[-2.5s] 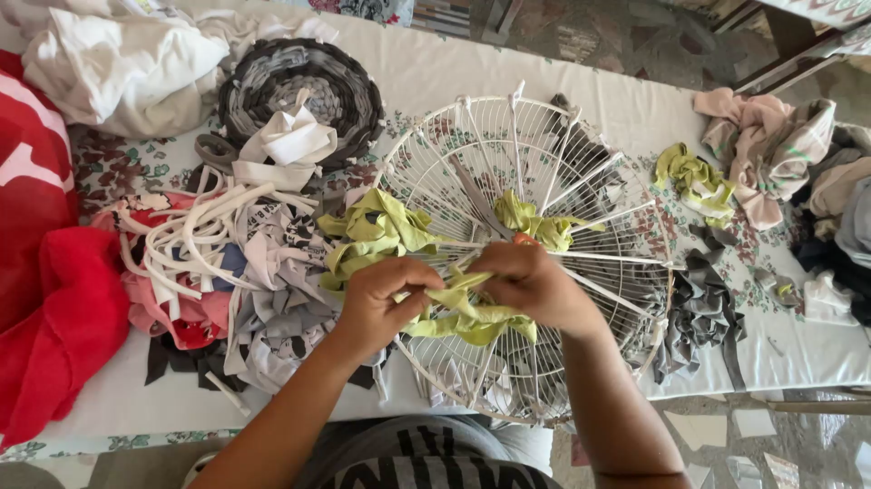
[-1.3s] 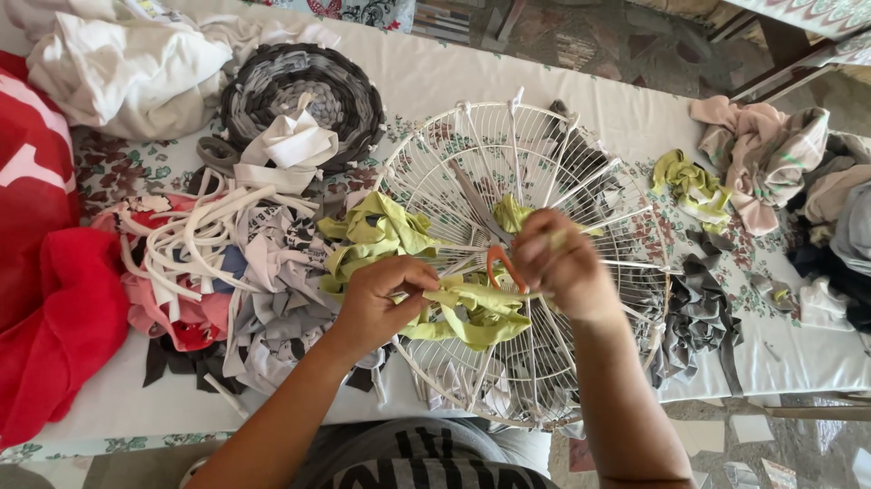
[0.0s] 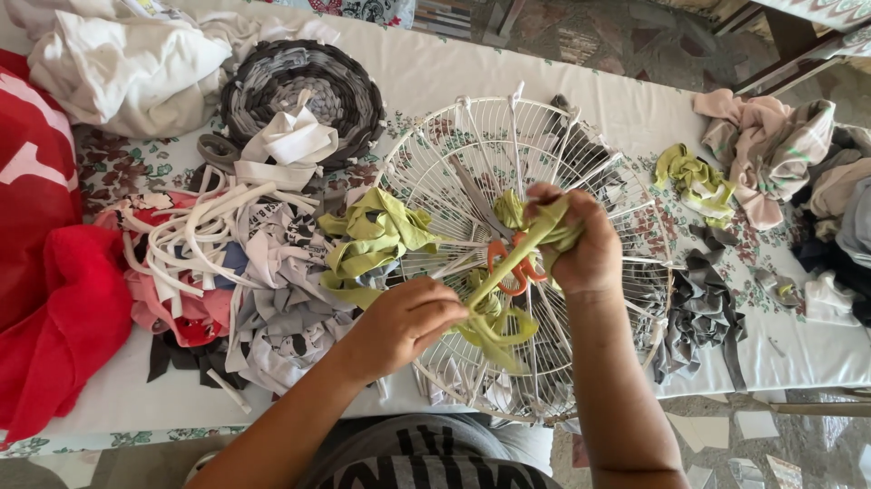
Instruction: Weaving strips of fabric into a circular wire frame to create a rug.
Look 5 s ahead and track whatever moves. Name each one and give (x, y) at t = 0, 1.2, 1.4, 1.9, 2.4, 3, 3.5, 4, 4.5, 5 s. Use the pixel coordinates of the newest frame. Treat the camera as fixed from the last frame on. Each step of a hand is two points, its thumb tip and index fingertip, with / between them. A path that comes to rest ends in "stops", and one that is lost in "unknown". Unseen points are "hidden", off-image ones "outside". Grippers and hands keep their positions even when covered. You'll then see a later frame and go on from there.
long lime-green fabric strip: (506, 272) (506, 264) (516, 275) (474, 277) (499, 285) (496, 291) (486, 303) (503, 287) (488, 289) (482, 288)
left hand: (455, 313)/(460, 315) (454, 309)/(465, 305) (462, 321)/(468, 318) (441, 295)/(447, 279) (470, 325)/(456, 342) (472, 351)/(440, 363) (449, 312)/(461, 304) (457, 328)/(445, 356) (452, 291)/(449, 319) (448, 299)/(442, 329)
right hand: (580, 193)/(562, 212) (555, 204)/(536, 210) (596, 182)/(589, 192) (509, 257)/(511, 271) (533, 217)/(547, 244) (515, 215)/(527, 240) (480, 320)/(476, 304) (588, 198)/(579, 219) (514, 262)/(500, 285) (480, 261)/(470, 223)

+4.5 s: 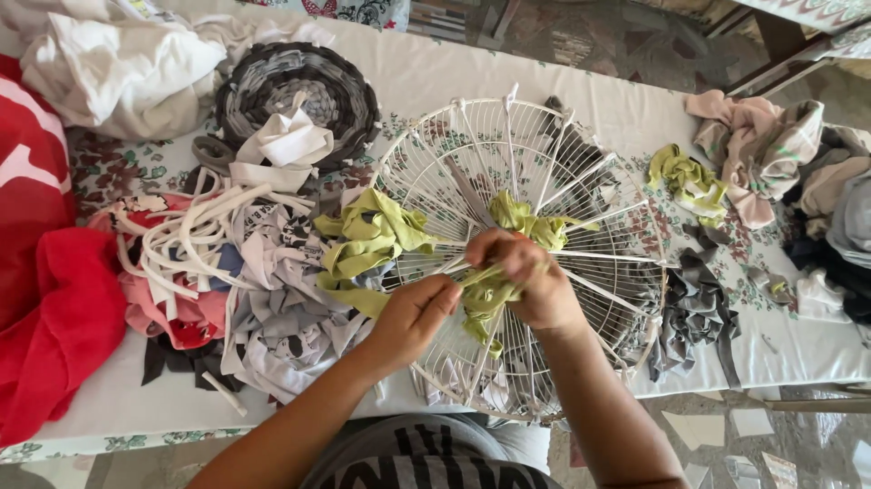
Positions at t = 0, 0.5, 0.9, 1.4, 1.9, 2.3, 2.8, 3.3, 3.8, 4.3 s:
long lime-green fabric strip: (487, 288) (482, 288) (492, 294) (486, 271) (477, 290) (499, 287) (492, 266) (504, 277) (511, 261) (475, 289)
left hand: (452, 291)/(448, 318) (448, 299)/(442, 328) (460, 297)/(454, 328) (454, 289)/(453, 321) (446, 308)/(441, 333) (465, 292)/(455, 320) (454, 297)/(448, 323) (477, 322)/(467, 349) (452, 290)/(447, 321) (433, 276)/(427, 312)
right hand: (513, 262)/(500, 284) (479, 261)/(469, 223) (530, 213)/(535, 241) (494, 256)/(494, 271) (503, 255)/(477, 249) (555, 211)/(551, 241) (535, 228)/(522, 257) (562, 181)/(555, 191) (584, 199)/(572, 218) (478, 303)/(460, 269)

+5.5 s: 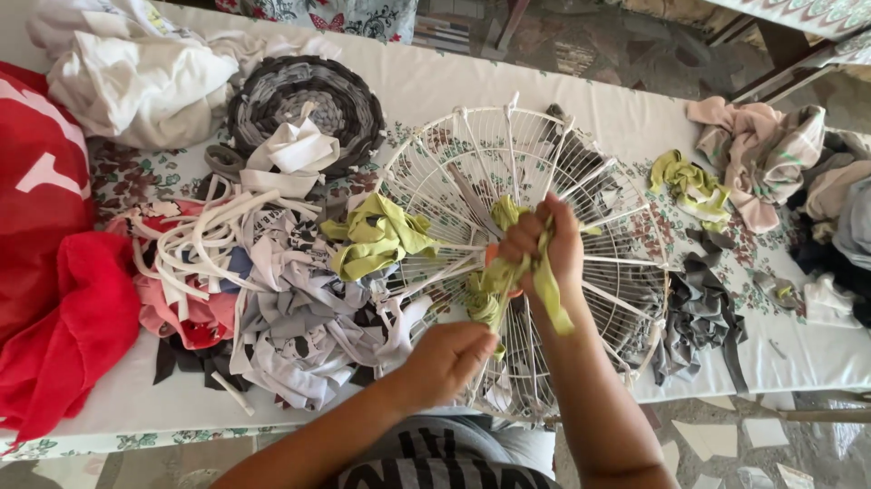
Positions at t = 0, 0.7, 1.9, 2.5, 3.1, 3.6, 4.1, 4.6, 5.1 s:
long lime-green fabric strip: (506, 283) (515, 303) (519, 277) (481, 296) (507, 294) (541, 293) (520, 287) (515, 285) (476, 278)
left hand: (490, 341)/(475, 363) (472, 327)/(476, 352) (458, 264)/(453, 259) (443, 279)/(465, 251) (445, 304)/(442, 299) (521, 323)/(498, 341) (479, 313)/(492, 325) (508, 328)/(487, 345) (424, 227)/(417, 226)
right hand: (551, 195)/(562, 237) (554, 240)/(565, 275) (588, 198)/(517, 215) (520, 270)/(518, 248) (602, 212)/(575, 227) (624, 184)/(618, 224) (576, 181)/(578, 227) (580, 178)/(576, 212) (557, 218)/(564, 243)

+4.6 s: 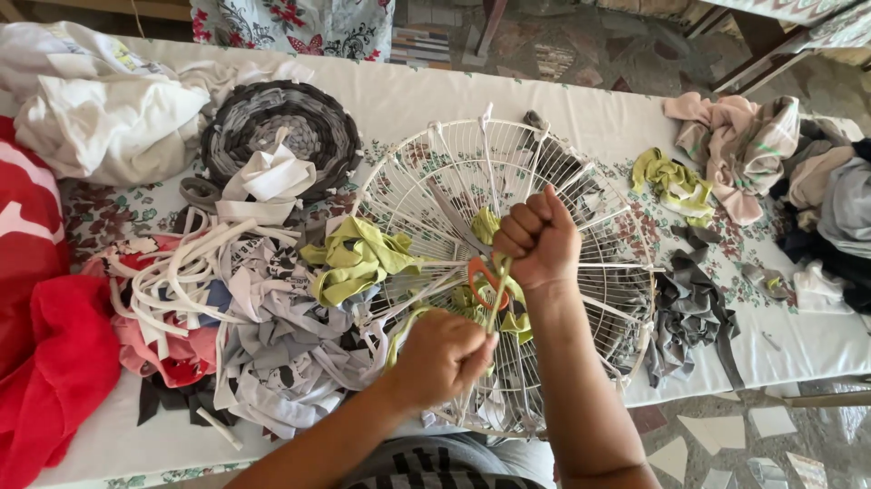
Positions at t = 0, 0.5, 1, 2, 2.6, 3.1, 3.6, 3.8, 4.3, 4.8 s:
long lime-green fabric strip: (497, 299) (458, 294) (473, 325) (456, 309) (476, 315) (469, 298) (456, 312) (455, 309) (442, 313) (476, 304)
left hand: (491, 343)/(473, 361) (401, 248)/(395, 246) (471, 367)/(456, 384) (432, 308)/(436, 332) (476, 356)/(445, 386) (468, 312)/(447, 325) (434, 297)/(437, 330) (473, 296)/(456, 270) (414, 291)/(437, 313) (465, 334)/(446, 359)
right hand: (554, 187)/(553, 221) (534, 228)/(544, 252) (583, 178)/(586, 224) (463, 234)/(474, 266) (476, 211)/(484, 207) (475, 227)/(471, 205) (465, 227)/(468, 207) (476, 226)/(479, 204) (471, 228)/(476, 215) (486, 217)/(487, 204)

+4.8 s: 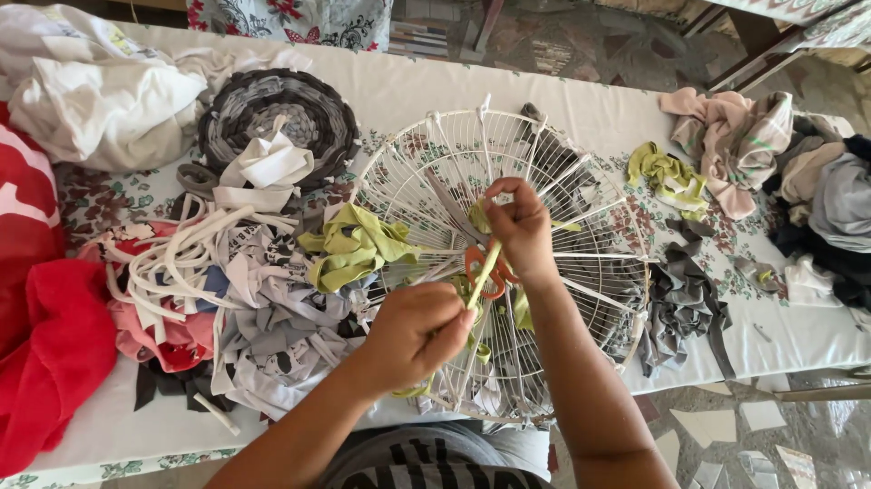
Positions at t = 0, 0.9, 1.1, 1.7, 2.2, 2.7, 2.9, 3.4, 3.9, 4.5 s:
long lime-green fabric strip: (476, 291) (443, 293) (439, 311) (443, 307) (466, 296) (430, 313) (423, 307) (429, 305) (431, 297) (424, 315)
left hand: (466, 318)/(446, 344) (418, 288)/(423, 313) (414, 265)/(419, 298) (440, 288)/(440, 314) (462, 303)/(444, 327) (418, 290)/(416, 315) (392, 267)/(397, 299) (397, 262)/(364, 300) (423, 257)/(423, 230) (427, 346)/(451, 334)
right hand: (487, 204)/(487, 192) (471, 212)/(471, 195) (464, 222)/(464, 205) (460, 227)/(460, 211) (475, 220)/(473, 209) (439, 312)/(420, 272) (448, 302)/(440, 301) (515, 284)/(510, 314) (489, 235)/(477, 248) (425, 370)/(425, 318)

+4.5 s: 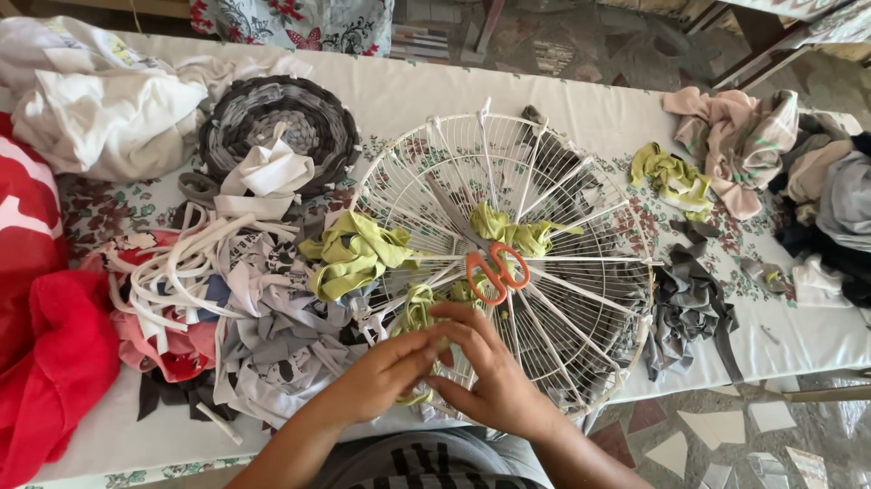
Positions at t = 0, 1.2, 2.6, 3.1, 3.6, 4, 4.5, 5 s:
long lime-green fabric strip: (427, 323) (434, 336) (438, 331) (440, 314) (439, 321) (429, 303) (432, 313) (420, 310)
left hand: (430, 354)/(455, 343) (422, 332)/(441, 305) (443, 334)/(452, 312) (431, 315)/(439, 304) (443, 332)/(443, 343) (422, 309)/(442, 285) (427, 334)/(450, 308) (411, 331)/(435, 293)
right hand: (428, 379)/(428, 327) (443, 390)/(449, 397) (442, 372)/(452, 378) (464, 355)/(463, 354) (460, 349)/(463, 353) (452, 354)/(456, 351) (435, 364)/(444, 368) (443, 350)/(452, 365)

